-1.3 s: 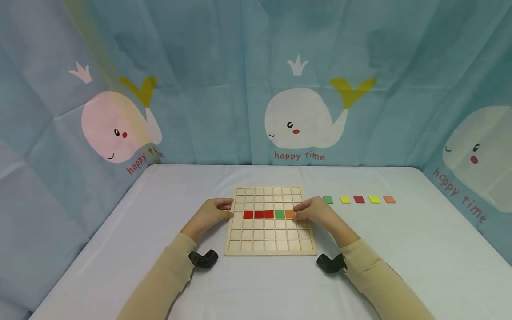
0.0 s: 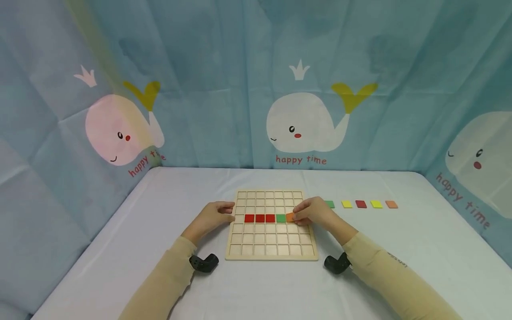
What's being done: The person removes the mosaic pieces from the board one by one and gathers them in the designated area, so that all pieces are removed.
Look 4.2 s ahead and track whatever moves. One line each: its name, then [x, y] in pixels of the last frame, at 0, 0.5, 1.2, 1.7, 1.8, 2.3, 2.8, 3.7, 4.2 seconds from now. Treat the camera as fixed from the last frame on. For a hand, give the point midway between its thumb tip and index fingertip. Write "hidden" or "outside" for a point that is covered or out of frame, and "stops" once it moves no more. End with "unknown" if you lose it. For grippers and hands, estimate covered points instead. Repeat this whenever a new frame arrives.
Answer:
orange mosaic tile: [291, 217] [295, 216] [316, 216] [331, 216] [333, 216] stops
right hand: [288, 217] [293, 215] [314, 216] [330, 216] [332, 216] [334, 217] [335, 217] [335, 215] [301, 211]

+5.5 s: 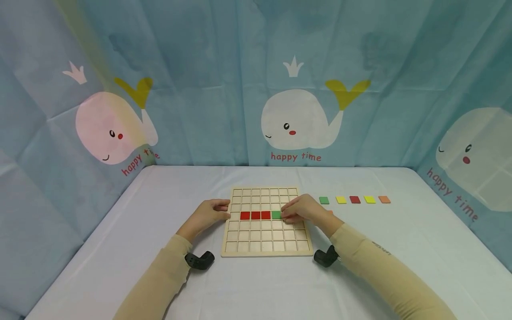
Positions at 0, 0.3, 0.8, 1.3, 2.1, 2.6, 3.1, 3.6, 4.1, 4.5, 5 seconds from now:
green mosaic tile: [276, 215] [276, 215] [276, 215] [275, 214] [290, 213] [312, 211] [327, 211] [340, 212] [346, 213] stops
right hand: [276, 214] [274, 214] [273, 213] [273, 212] [289, 211] [310, 209] [326, 210] [339, 211] [347, 212] stops

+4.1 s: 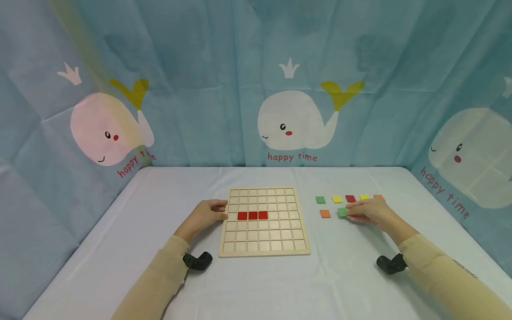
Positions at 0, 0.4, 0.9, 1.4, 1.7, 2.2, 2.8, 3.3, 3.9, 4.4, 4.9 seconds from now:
right hand: [343, 211] [343, 210] [345, 210] [345, 210] [333, 204] [303, 206] [280, 209] [268, 215] [262, 217] stops

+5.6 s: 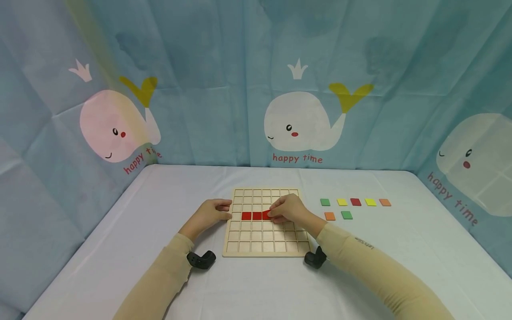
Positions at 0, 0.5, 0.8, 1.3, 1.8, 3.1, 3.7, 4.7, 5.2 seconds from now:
red mosaic tile: [266, 214] [271, 215] [280, 214] [300, 215] [318, 215] [358, 214] stops
right hand: [264, 215] [268, 214] [278, 213] [298, 213] [315, 213] [356, 212] [364, 211] [367, 212] [368, 206]

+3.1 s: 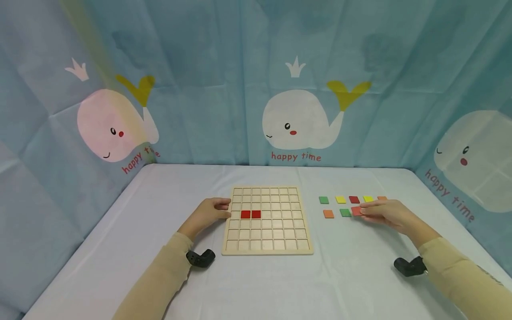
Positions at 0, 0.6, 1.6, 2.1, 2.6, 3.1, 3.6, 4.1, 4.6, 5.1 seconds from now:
right hand: [355, 209] [363, 208] [365, 209] [366, 204] [325, 196] [292, 195] [273, 198] [262, 201] [255, 206] [255, 210]

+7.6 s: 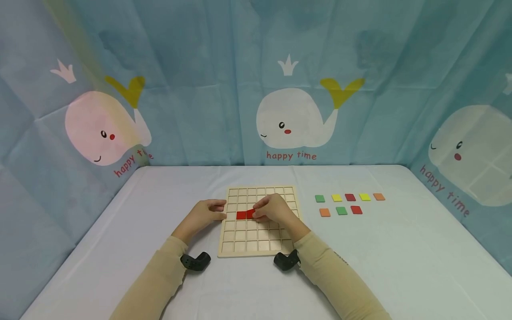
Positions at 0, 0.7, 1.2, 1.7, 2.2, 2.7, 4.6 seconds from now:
red mosaic tile: [251, 213] [256, 208] [275, 211] [296, 212] [319, 210] [338, 207] hidden
right hand: [247, 214] [253, 208] [274, 210] [295, 211] [318, 209] [337, 204] unknown

